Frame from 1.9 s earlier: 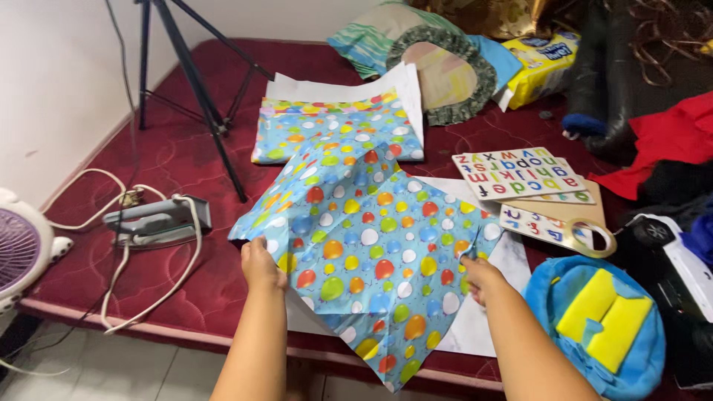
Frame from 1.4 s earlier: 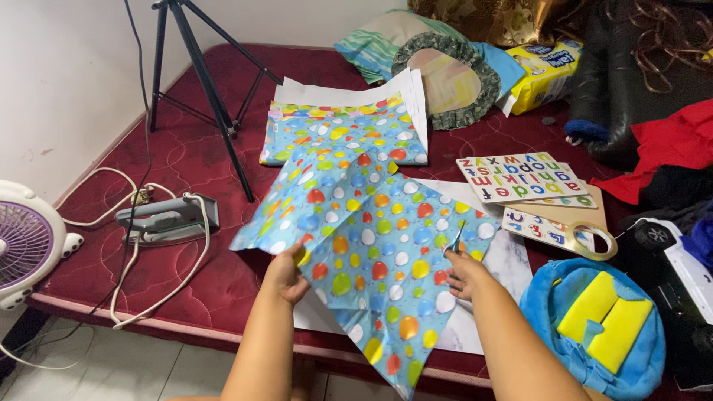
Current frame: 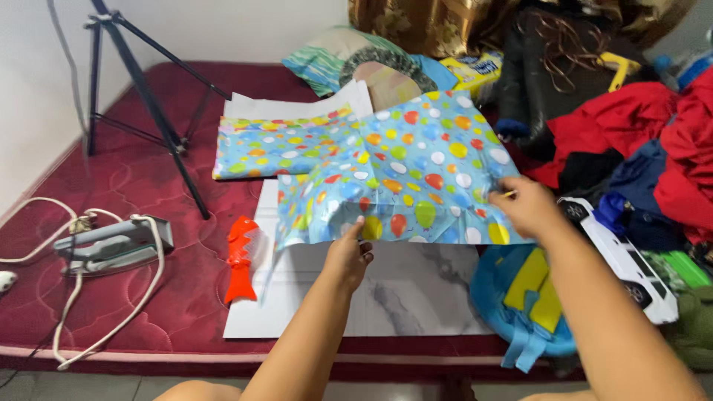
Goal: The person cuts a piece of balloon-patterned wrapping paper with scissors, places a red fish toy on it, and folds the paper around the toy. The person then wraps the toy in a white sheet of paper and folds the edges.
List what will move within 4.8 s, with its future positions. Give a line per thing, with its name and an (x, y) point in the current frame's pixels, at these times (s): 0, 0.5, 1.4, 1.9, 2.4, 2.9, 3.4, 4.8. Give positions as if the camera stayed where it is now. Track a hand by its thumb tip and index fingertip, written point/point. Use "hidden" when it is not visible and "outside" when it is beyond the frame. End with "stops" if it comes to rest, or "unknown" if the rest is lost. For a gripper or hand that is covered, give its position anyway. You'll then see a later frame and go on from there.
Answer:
balloon-patterned wrapping paper sheet: (390, 184) (375, 204) (381, 209) (380, 213) (379, 212) (377, 212) (377, 212) (377, 218)
small blue-handled scissors: (501, 195) (428, 258) (409, 253) (408, 254) (408, 256) (408, 256) (412, 254) (411, 251)
left hand: (361, 217)/(365, 225) (380, 226)/(387, 229) (381, 225)/(406, 232) (382, 230)/(403, 241) (382, 231)/(400, 236) (384, 235)/(397, 238) (387, 238)/(403, 242) (393, 246)/(407, 253)
right hand: (486, 197)/(493, 192) (435, 241)/(423, 284) (412, 243)/(402, 279) (409, 248)/(406, 282) (404, 255)/(411, 286) (406, 253)/(412, 284) (408, 248)/(413, 278) (407, 246)/(417, 271)

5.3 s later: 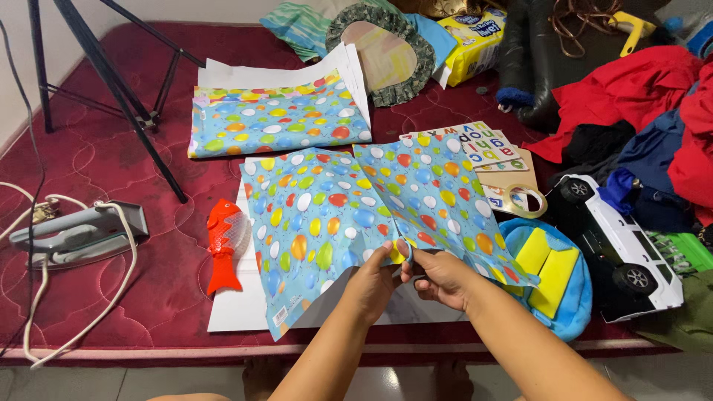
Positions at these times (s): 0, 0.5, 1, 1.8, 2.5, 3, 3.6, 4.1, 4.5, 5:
small blue-handled scissors: (404, 245) (405, 245) (403, 248) (399, 246) (395, 245) (391, 243) (387, 241) (387, 239) (386, 237) (381, 234)
left hand: (387, 243)/(402, 249) (390, 248)/(405, 256) (388, 252)/(402, 258) (382, 257)/(393, 254) (381, 261)/(391, 251) (377, 262)/(387, 252) (376, 263)/(385, 253) (376, 264)/(383, 253) (374, 264)/(384, 256) (373, 267)/(378, 256)
right hand: (402, 242)/(409, 268) (405, 241)/(406, 264) (403, 246)/(409, 269) (399, 244)/(406, 268) (396, 243)/(396, 261) (391, 240)/(391, 256) (383, 238)/(388, 257) (379, 234)/(382, 254) (378, 231)/(380, 250) (375, 231)/(376, 246)

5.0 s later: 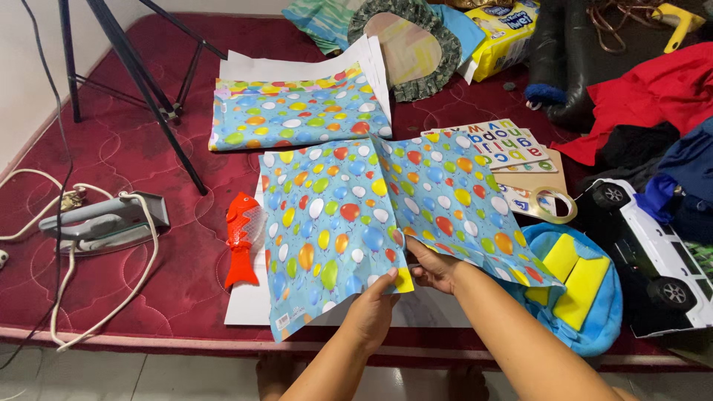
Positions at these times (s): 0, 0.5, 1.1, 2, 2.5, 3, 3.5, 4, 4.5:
small blue-handled scissors: (401, 237) (399, 236) (399, 232) (421, 227) (388, 246) (385, 237) stops
left hand: (392, 272)/(396, 259) (390, 272)/(396, 262) (389, 274)/(388, 264) (375, 276)/(382, 274) (371, 292)/(383, 293) stops
right hand: (395, 234)/(395, 250) (393, 232)/(396, 246) (394, 226)/(400, 241) (423, 217)/(417, 255) (387, 243)/(372, 267) (383, 234)/(378, 258) (383, 234)/(378, 257) stops

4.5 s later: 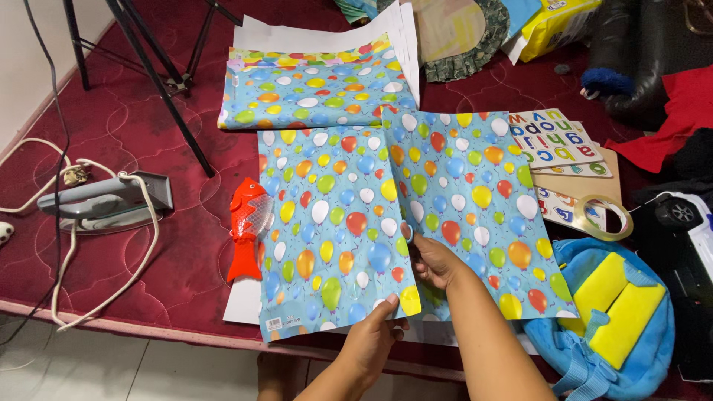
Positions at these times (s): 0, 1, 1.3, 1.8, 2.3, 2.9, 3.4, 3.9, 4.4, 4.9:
small blue-handled scissors: (407, 231) (406, 220) (406, 217) (404, 211) (402, 204) (399, 202) stops
left hand: (393, 297)/(405, 301) (393, 298)/(406, 303) (394, 299)/(408, 304) (392, 299)/(406, 304) (391, 301)/(403, 310) (389, 300)/(402, 311) (388, 300)/(401, 309) (389, 302)/(401, 311) (389, 306)/(397, 305) (395, 316)/(413, 338)
right hand: (405, 225)/(401, 250) (403, 216)/(404, 239) (404, 213)/(407, 237) (402, 207)/(405, 232) (400, 199)/(401, 221) (397, 198)/(399, 221) (395, 198)/(397, 219) (396, 196)/(401, 218) stops

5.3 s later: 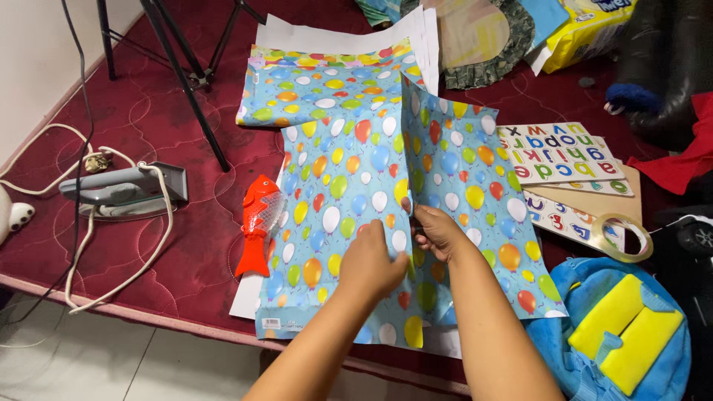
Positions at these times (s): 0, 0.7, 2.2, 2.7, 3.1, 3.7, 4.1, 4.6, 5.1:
small blue-handled scissors: (409, 203) (407, 204) (417, 197) (418, 193) (418, 191) stops
left hand: (409, 255)/(383, 238) (406, 240)/(398, 242) (409, 244)/(405, 240) (412, 248)/(408, 244) (413, 251)/(408, 249) (410, 253)/(408, 252) (410, 258)/(408, 255) stops
right hand: (406, 201)/(411, 222) (405, 202)/(410, 221) (416, 196)/(419, 216) (416, 192)/(420, 215) (415, 189)/(419, 212) (414, 188)/(419, 209) stops

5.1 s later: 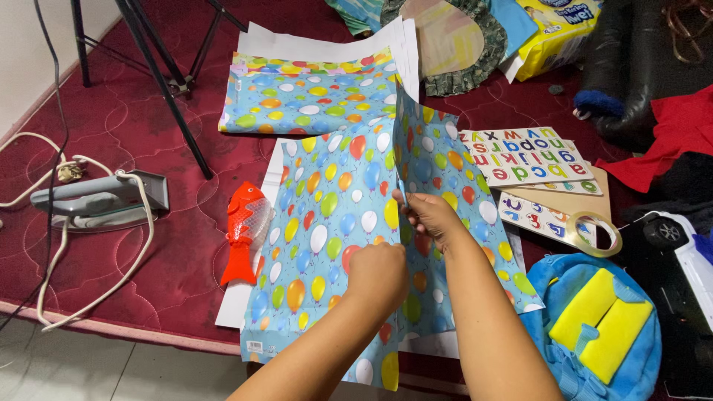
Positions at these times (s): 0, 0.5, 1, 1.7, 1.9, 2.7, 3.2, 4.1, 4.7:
balloon-patterned wrapping paper sheet: (384, 227) (384, 229) (383, 232) (380, 233) (378, 233) (318, 241) (359, 218) (384, 222) (385, 239)
balloon-patterned wrapping paper piece: hidden hidden hidden hidden hidden (437, 237) (545, 190) (538, 231) (539, 232)
small blue-handled scissors: (401, 193) (399, 192) (401, 191) (402, 191) (401, 191) (487, 241) (631, 223) (533, 242) (518, 220)
left hand: (395, 268)/(393, 265) (396, 272)/(394, 267) (394, 275)/(394, 270) (396, 280)/(396, 275) (396, 281)/(395, 276) (379, 247)/(370, 241) (428, 239)/(426, 232) (318, 228)/(311, 231) (258, 261)/(216, 249)
right hand: (397, 193)/(404, 211) (393, 193)/(403, 211) (396, 192)/(404, 211) (396, 191)/(404, 210) (396, 191)/(404, 210) (492, 256)/(503, 235) (637, 239)/(655, 223) (535, 256)/(535, 261) (507, 221)/(513, 216)

